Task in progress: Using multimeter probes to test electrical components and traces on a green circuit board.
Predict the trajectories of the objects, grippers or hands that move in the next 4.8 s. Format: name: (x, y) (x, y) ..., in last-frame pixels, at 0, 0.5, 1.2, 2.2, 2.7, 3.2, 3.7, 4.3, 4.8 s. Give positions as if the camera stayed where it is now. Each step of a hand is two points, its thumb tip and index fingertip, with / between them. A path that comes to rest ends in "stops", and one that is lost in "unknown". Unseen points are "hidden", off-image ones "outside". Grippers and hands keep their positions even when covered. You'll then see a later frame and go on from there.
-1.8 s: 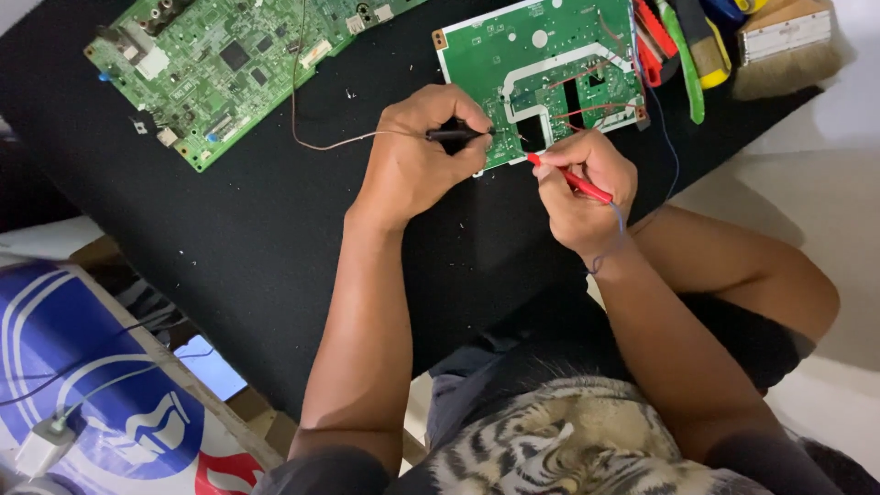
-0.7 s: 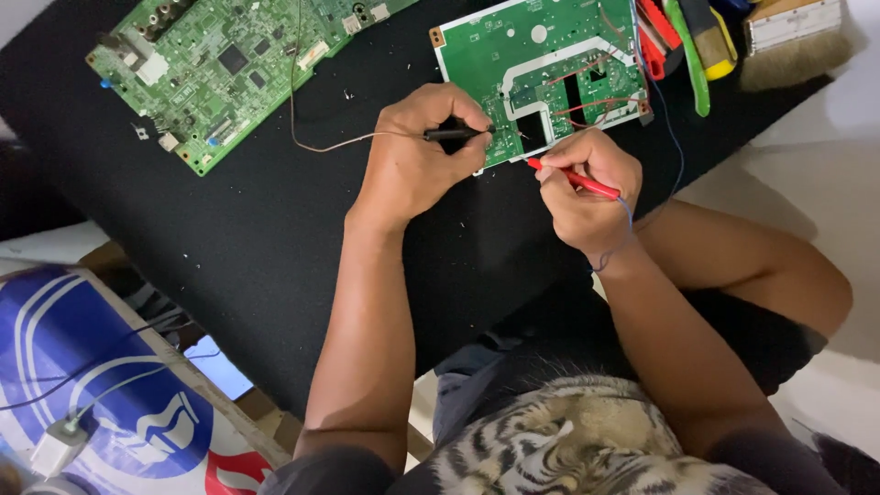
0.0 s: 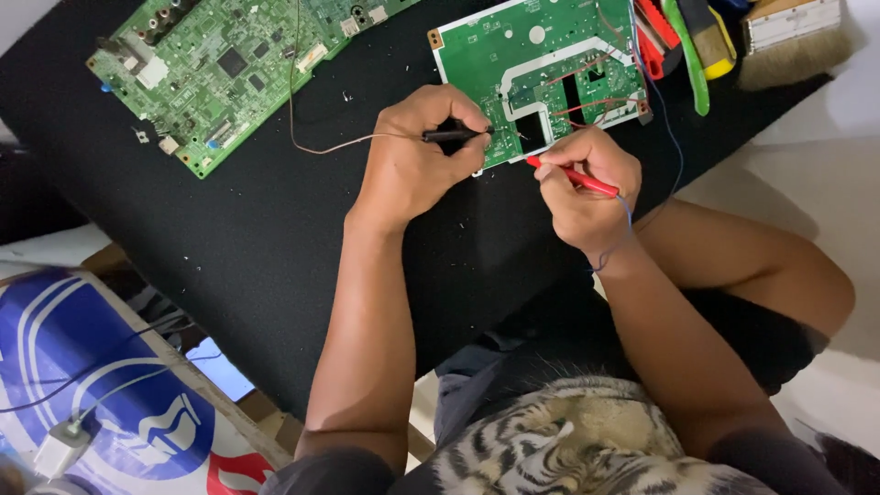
red multimeter probe: (573, 176) (573, 178) (569, 174) (561, 171) (565, 171) (564, 173) (565, 178) (546, 167) (548, 178)
right hand: (547, 169)/(550, 165) (545, 172)/(552, 169) (541, 166)/(547, 161) (532, 163)/(538, 157) (540, 162)/(546, 159) (541, 166)/(545, 162) (538, 170)/(543, 168) (524, 161)/(531, 149) (525, 168)/(531, 161)

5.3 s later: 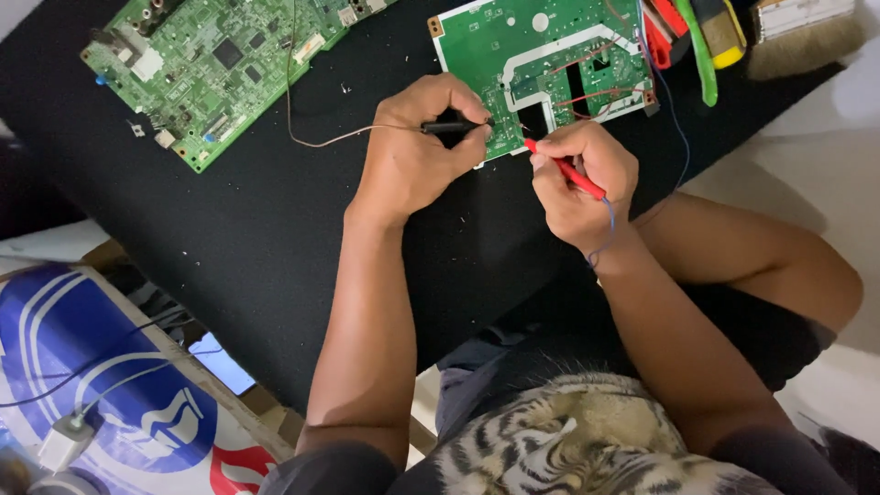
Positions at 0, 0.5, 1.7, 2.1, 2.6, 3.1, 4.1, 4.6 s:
red multimeter probe: (567, 169) (570, 173) (586, 180) (625, 148) (659, 147) (624, 144) (614, 140) (612, 143)
right hand: (540, 159)/(546, 154) (543, 162)/(549, 157) (557, 168)/(567, 168) (599, 144)/(614, 121) (635, 131)/(658, 115) (595, 136)/(606, 117) (576, 131)/(586, 123) (579, 130)/(582, 129)

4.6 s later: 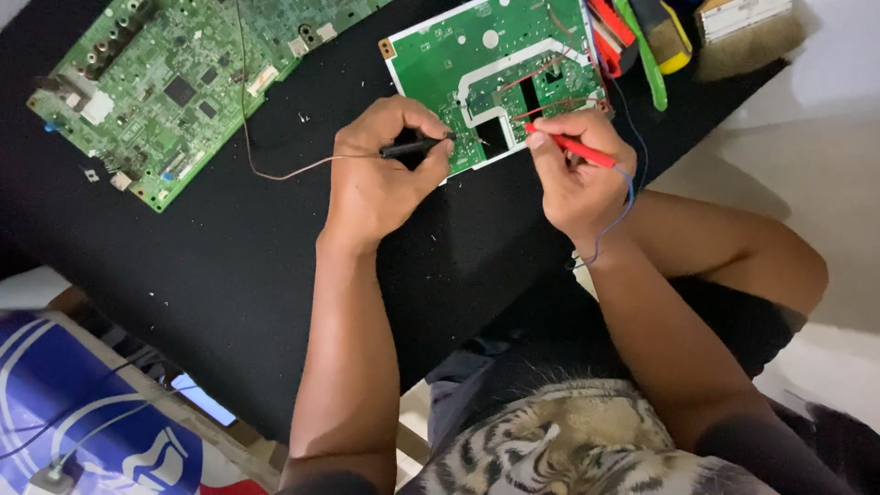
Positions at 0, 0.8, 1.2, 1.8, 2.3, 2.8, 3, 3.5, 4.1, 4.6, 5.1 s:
right hand: (537, 135)/(540, 133) (544, 142)/(544, 145) (548, 137)/(556, 135) (550, 146)/(543, 153) (544, 146)/(539, 152) (552, 141)/(548, 149) (555, 141)/(548, 149) (547, 144)/(544, 151) (551, 153)/(550, 148) stops

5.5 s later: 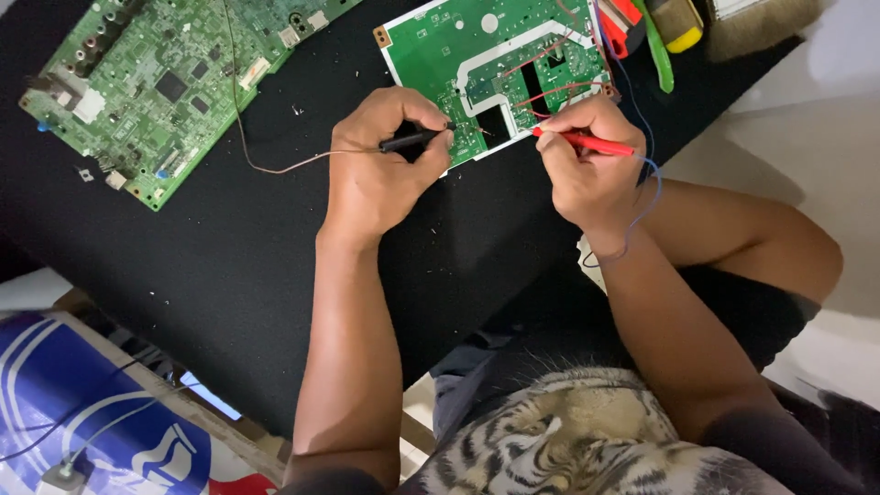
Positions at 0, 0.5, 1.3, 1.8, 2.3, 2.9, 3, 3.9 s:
red multimeter probe: (584, 140) (589, 139) (590, 140) (602, 136) (549, 156) stops
right hand: (547, 134)/(549, 133) (554, 132)/(556, 131) (555, 135)/(554, 130) (569, 133)/(569, 123) (519, 157)/(517, 143) (512, 162)/(512, 153) stops

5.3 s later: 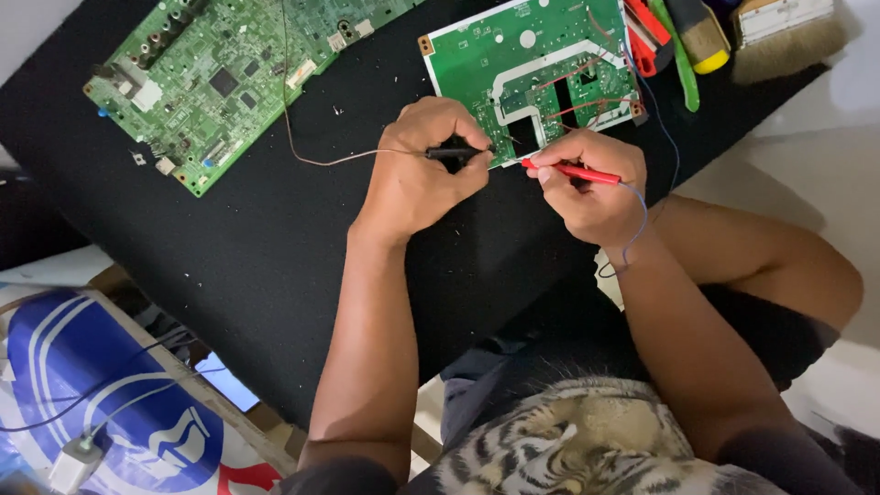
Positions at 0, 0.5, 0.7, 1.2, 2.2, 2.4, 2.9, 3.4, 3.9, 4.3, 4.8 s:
black multimeter probe: (452, 153) (451, 150) (453, 151) (453, 149) (448, 148) (450, 146) (450, 148) (449, 150) (450, 145) (437, 137) (462, 137)
red multimeter probe: (572, 170) (573, 172) (573, 173) (573, 173) (571, 172) (569, 167) (563, 166) (564, 173) (646, 146) (647, 145) (584, 164)
left hand: (488, 150)/(483, 145) (480, 159)/(476, 145) (481, 158)/(478, 146) (480, 159)/(478, 144) (478, 149)/(474, 143) (479, 150)/(476, 138) (479, 151)/(476, 139) (477, 143)/(478, 140) (482, 141)/(482, 135) (469, 131)/(469, 127) (492, 137)/(491, 129)
right hand: (546, 167)/(539, 167) (542, 170)/(545, 164) (539, 171)/(543, 166) (540, 172)/(542, 166) (541, 171)/(541, 166) (538, 167)/(542, 157) (534, 166)/(536, 154) (537, 164)/(534, 163) (622, 124)/(621, 118) (628, 125)/(622, 121) (560, 159)/(561, 140)

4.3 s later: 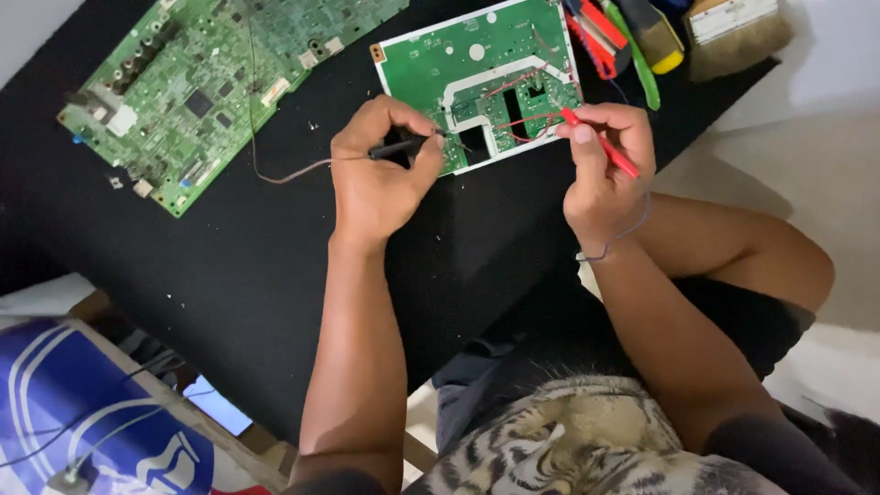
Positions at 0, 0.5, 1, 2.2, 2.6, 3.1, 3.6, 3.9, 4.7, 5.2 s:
black multimeter probe: (399, 147) (422, 145) (430, 148) stops
red multimeter probe: (601, 142) (544, 164) (535, 166) (539, 165) (536, 166) (535, 166) (536, 166) (538, 156) stops
left hand: (430, 139)/(428, 136) (452, 144)/(449, 136) (458, 146)/(455, 139) stops
right hand: (581, 124)/(576, 120) (522, 161)/(520, 142) (507, 159)/(510, 147) (512, 157)/(513, 147) (509, 158)/(511, 148) (509, 158)/(511, 150) (511, 159)/(510, 148) (513, 146)/(518, 131) stops

